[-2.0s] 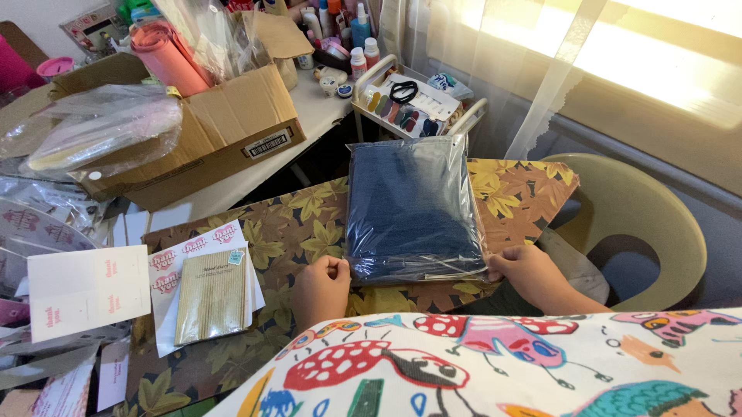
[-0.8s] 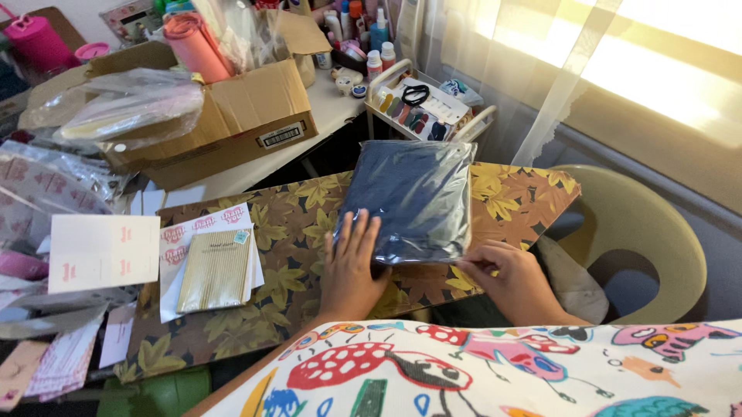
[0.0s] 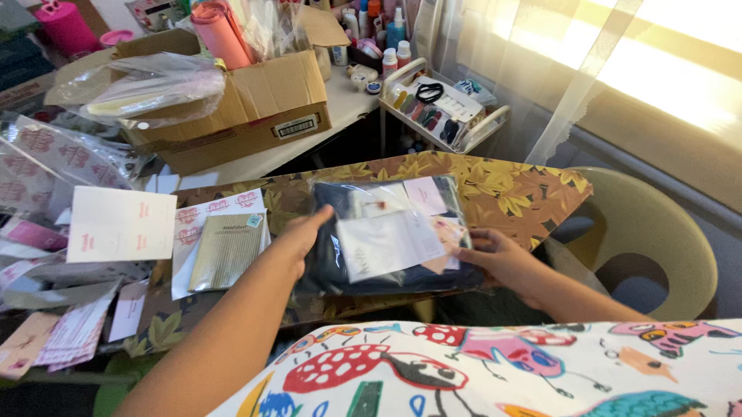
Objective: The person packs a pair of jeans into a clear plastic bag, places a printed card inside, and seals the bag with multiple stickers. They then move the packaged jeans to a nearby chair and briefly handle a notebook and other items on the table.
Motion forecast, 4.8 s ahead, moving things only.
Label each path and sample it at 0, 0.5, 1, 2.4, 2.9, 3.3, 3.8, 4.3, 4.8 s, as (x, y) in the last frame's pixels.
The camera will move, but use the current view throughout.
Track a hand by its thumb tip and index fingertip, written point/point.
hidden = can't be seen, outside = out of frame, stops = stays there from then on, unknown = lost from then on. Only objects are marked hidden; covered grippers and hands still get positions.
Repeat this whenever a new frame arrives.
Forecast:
jeans in clear plastic bag: (388, 235) (359, 225) (333, 221) (272, 211) stops
white sheet of square stickers: (122, 225) (122, 225) (122, 225) outside (21, 202) (15, 210) outside (20, 242) outside
left hand: (329, 207)/(331, 217) (395, 242)/(397, 208) (344, 214)/(339, 180) outside outside outside (83, 237)/(75, 235) (63, 253)/(38, 250) outside
right hand: (457, 249)/(466, 237) (429, 249)/(445, 250) (389, 245)/(399, 213) (213, 244)/(218, 213) (253, 253)/(257, 226) (239, 254)/(242, 226) (281, 258)/(284, 233) (301, 252)/(299, 231) (248, 248)/(246, 229)

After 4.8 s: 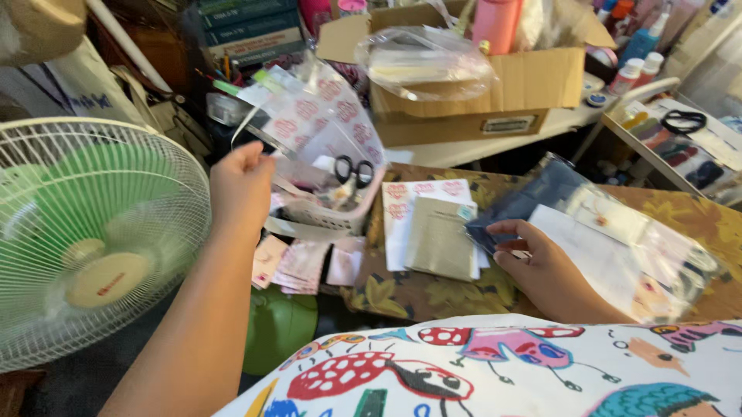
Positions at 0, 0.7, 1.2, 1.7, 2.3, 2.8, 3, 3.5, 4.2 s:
white sheet of square stickers: (257, 127) (249, 72) (257, 27) (323, 89) (303, 90) (275, 79) stops
clear sleeve of thank-you stickers: (321, 119) (313, 121) (308, 125) (326, 138) (329, 128) (318, 116) stops
roll of colorful square stickers: (308, 180) (308, 180) (308, 180) (308, 180) (308, 180) (308, 180) (308, 180) (311, 180) (315, 158)
left hand: (271, 163)/(261, 143) (244, 53)/(238, 44) (276, 73)/(261, 49) (328, 122)/(334, 112) (304, 120)/(306, 108) (286, 173)/(274, 153) (280, 189)/(270, 172) (286, 178)/(292, 172) (254, 149)/(246, 152)
right hand: (496, 255)/(491, 232) (353, 125)/(344, 90) (344, 108)/(349, 105) (353, 104)/(359, 103) (361, 116)/(368, 104) (372, 178)/(376, 167) (380, 201)/(386, 193) (388, 226)/(392, 219) (390, 231)/(391, 228)

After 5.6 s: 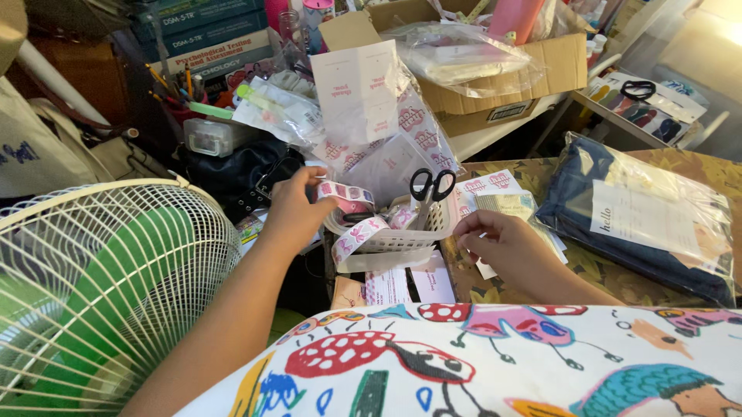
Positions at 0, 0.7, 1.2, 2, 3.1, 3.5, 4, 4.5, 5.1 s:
sheet of heart thank-you stickers: (501, 214) (501, 214) (501, 214) (501, 214) (515, 220) (521, 219) (534, 205) (577, 154) (709, 129)
gold striped packet: (516, 218) (516, 218) (516, 218) (505, 215) (578, 214) (604, 210) (591, 214) (699, 211) (699, 211)
left hand: (334, 202)/(322, 173) (318, 224)/(309, 205) (342, 166)/(333, 131) (506, 254)/(503, 239) (469, 227)/(447, 224) (493, 238)/(427, 235) (496, 225)/(478, 229) (504, 176)/(485, 168) (580, 169)/(545, 100)
right hand: (463, 244)/(457, 242) (469, 246)/(463, 242) (465, 248)/(459, 246) (497, 263)/(519, 227) (529, 257)/(518, 230) (529, 251)/(523, 224) (521, 259)/(518, 230) (537, 204)/(512, 211) (642, 145)/(624, 135)

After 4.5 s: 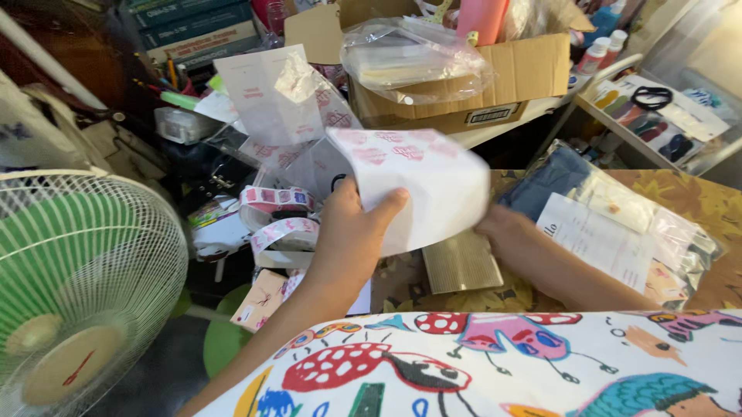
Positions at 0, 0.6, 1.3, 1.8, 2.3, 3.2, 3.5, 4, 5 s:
sheet of heart thank-you stickers: (412, 188) (522, 178) (570, 199) (578, 230) (573, 213) (531, 208) (539, 224) (555, 239) (564, 234)
pink heart thank-you sticker: hidden (539, 144) (561, 130) (554, 136) (547, 141) (543, 143) (545, 147) hidden hidden
left hand: (401, 193)/(394, 180) (473, 193)/(425, 117) (549, 177)/(543, 143) (546, 174)/(538, 170) (569, 186)/(552, 109) (515, 105)/(522, 91) (520, 128)/(514, 87) (553, 174)/(528, 166) (538, 186)/(518, 173)
right hand: (470, 219)/(454, 221) (563, 168)/(553, 153) (572, 161)/(590, 90) (565, 172)/(574, 111) (574, 176)/(587, 112) (609, 132)/(617, 93) (604, 133)/(614, 97) (575, 149)/(578, 120) (567, 156)/(580, 118)

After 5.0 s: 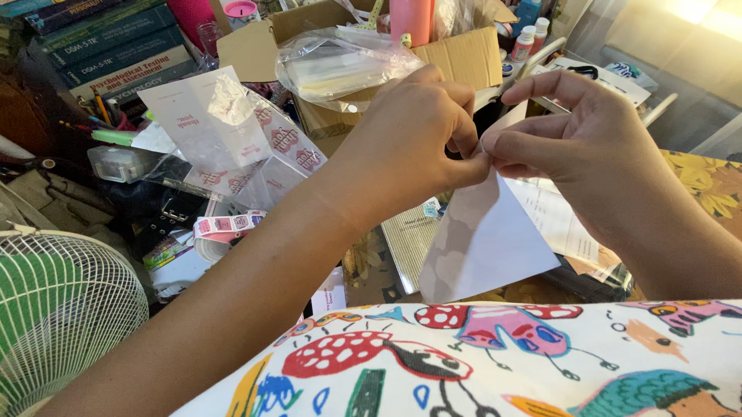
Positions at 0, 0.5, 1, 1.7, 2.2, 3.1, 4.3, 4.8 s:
sheet of heart thank-you stickers: (489, 211) (479, 203) (480, 198) (490, 214) (490, 217) (445, 190) (398, 258) (398, 258)
pink heart thank-you sticker: hidden hidden hidden hidden hidden (445, 129) (388, 204) (446, 234)
left hand: (479, 169)/(460, 160) (480, 156)/(456, 150) (492, 146)/(466, 140) (479, 147)/(485, 98) (478, 145)/(490, 94) (426, 125)/(428, 80) (387, 211)/(385, 154) (427, 224)/(415, 219)
right hand: (501, 137)/(509, 100) (503, 126)/(515, 91) (499, 127)/(515, 77) (501, 134)/(519, 91) (509, 134)/(524, 86) (511, 145)/(524, 105) (422, 196)/(427, 187) (464, 237)/(478, 217)

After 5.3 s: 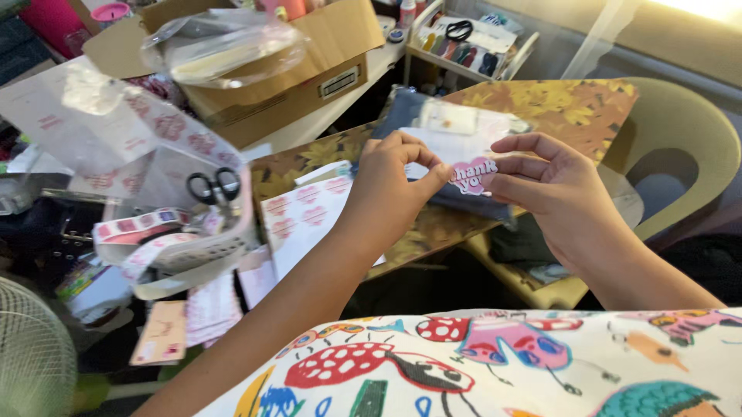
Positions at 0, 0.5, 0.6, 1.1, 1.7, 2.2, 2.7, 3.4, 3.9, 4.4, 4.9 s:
pink heart thank-you sticker: (473, 176) (594, 167) (584, 163) (523, 89) (469, 98) (460, 105) (458, 111) (460, 113) (464, 106) stops
left hand: (448, 174)/(435, 175) (565, 181)/(534, 180) (558, 173)/(533, 171) (496, 102)/(480, 107) (452, 107)/(440, 118) (443, 114)/(432, 124) (442, 120)/(434, 131) (454, 125)/(437, 132) (449, 123)/(444, 110) (461, 138)/(444, 118) (457, 152)/(433, 134)
right hand: (492, 181)/(494, 150) (597, 172)/(588, 143) (588, 165)/(579, 140) (534, 95)/(526, 74) (480, 95)/(476, 82) (469, 107)/(470, 97) (463, 108)/(465, 99) (460, 117)/(468, 102) (473, 117)/(466, 105) (475, 129)/(467, 115) (465, 135)/(451, 119)

